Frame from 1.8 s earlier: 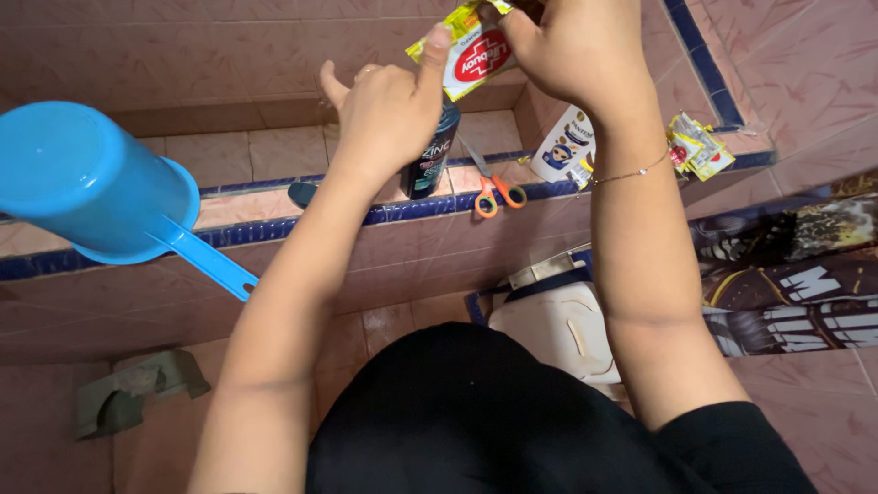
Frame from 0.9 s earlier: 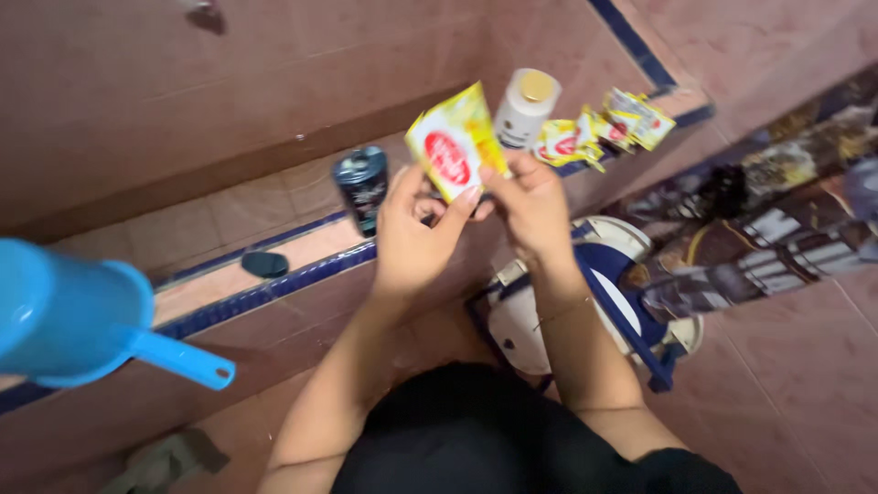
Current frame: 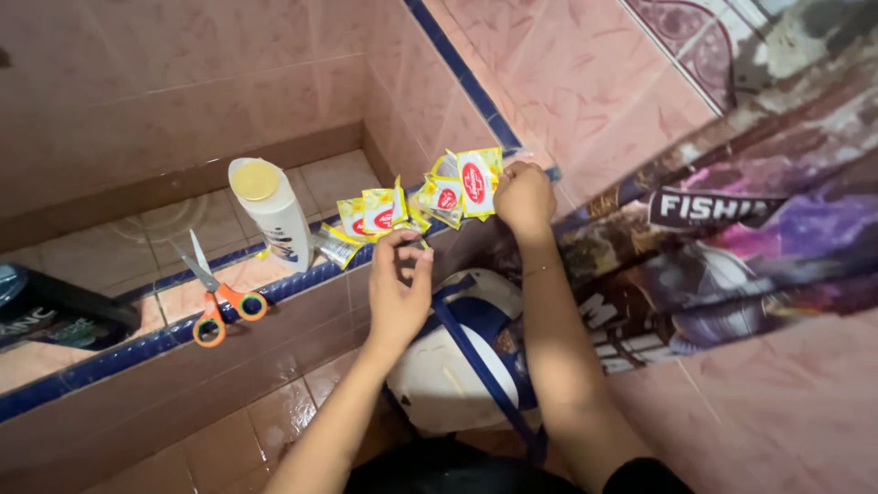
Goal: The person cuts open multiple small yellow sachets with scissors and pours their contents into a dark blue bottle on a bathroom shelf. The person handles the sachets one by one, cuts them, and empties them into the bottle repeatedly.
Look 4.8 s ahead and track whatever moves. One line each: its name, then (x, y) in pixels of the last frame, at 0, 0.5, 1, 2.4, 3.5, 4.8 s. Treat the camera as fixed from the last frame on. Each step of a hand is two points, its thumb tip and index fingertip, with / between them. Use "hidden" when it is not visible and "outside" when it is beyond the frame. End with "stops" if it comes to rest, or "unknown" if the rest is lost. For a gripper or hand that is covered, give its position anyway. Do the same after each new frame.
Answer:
yellow Lifebuoy sachet: (477, 182) (473, 197) (477, 220) (455, 208) (470, 276) (114, 373)
left hand: (430, 254)/(414, 235) (461, 264)/(449, 244) (495, 256)/(490, 236) (461, 216)/(476, 228) (459, 260)/(449, 271) (36, 374)/(86, 381)
right hand: (506, 176)/(509, 175) (495, 169)/(499, 163) (483, 185)/(492, 182) (495, 204)/(485, 208) (493, 259)/(492, 249) (22, 344)/(16, 338)

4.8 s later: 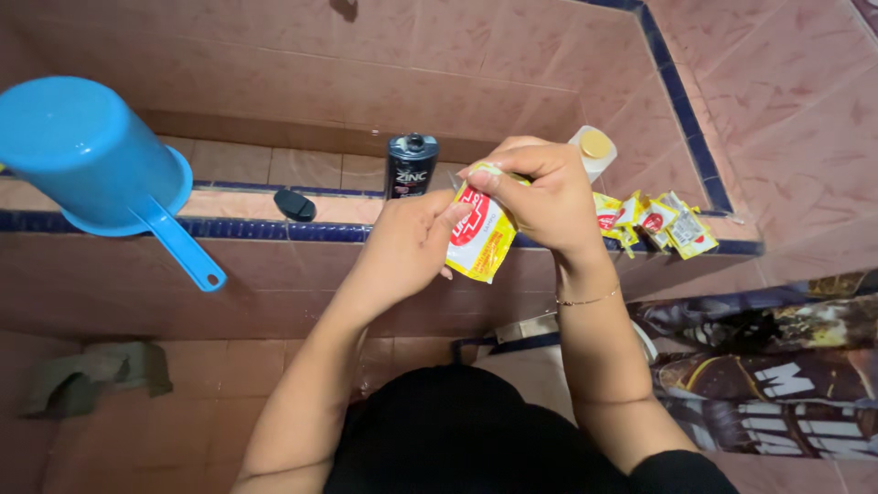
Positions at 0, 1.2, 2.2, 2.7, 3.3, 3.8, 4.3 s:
yellow Lifebuoy sachet: (479, 231) (374, 103) (350, 110) (695, 195) (710, 211) stops
orange-handled scissors: (474, 215) (474, 215) (474, 215) (474, 215) (474, 215) (494, 211) (502, 248)
left hand: (467, 205)/(468, 227) (362, 118)/(388, 109) (342, 133)/(354, 115) (582, 215)/(591, 200) (651, 255)/(651, 244) (477, 234)/(446, 235) (489, 279)/(487, 261)
right hand: (476, 180)/(470, 175) (428, 155)/(417, 140) (440, 112)/(418, 108) (709, 213)/(702, 207) (738, 207)/(750, 198) (527, 257)/(531, 232) (498, 286)/(532, 262)

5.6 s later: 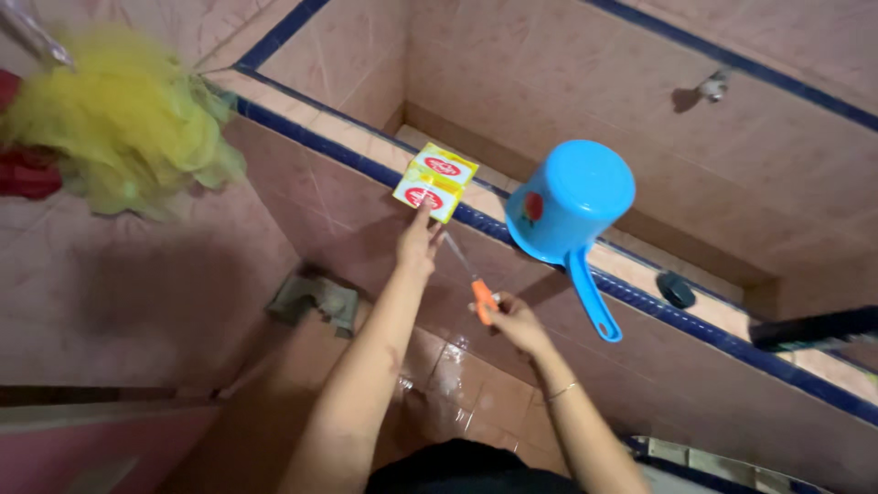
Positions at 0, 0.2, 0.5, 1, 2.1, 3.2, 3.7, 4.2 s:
orange-handled scissors: (476, 284) (491, 260) (470, 255) (455, 244) (452, 228) (431, 191) (436, 183) (461, 263)
yellow Lifebuoy sachet: (427, 196) (422, 196) (407, 207) (400, 202) (408, 199) (398, 181) (381, 172) (402, 190)
yellow Lifebuoy sachet: (444, 166) (446, 163) (441, 184) (437, 182) (446, 187) (446, 173) stops
left hand: (427, 199)/(430, 203) (416, 201)/(419, 197) (404, 210)/(409, 205) (406, 203)/(408, 200) (417, 207)/(422, 207) (409, 196)/(411, 202) (391, 184)/(398, 188) (418, 201)/(424, 192)
right hand: (477, 306)/(480, 305) (496, 276)/(494, 279) (480, 265)/(481, 267) (463, 249)/(454, 255) (452, 231)/(452, 250) (441, 191)/(432, 208) (437, 184)/(428, 197) (442, 269)/(452, 269)

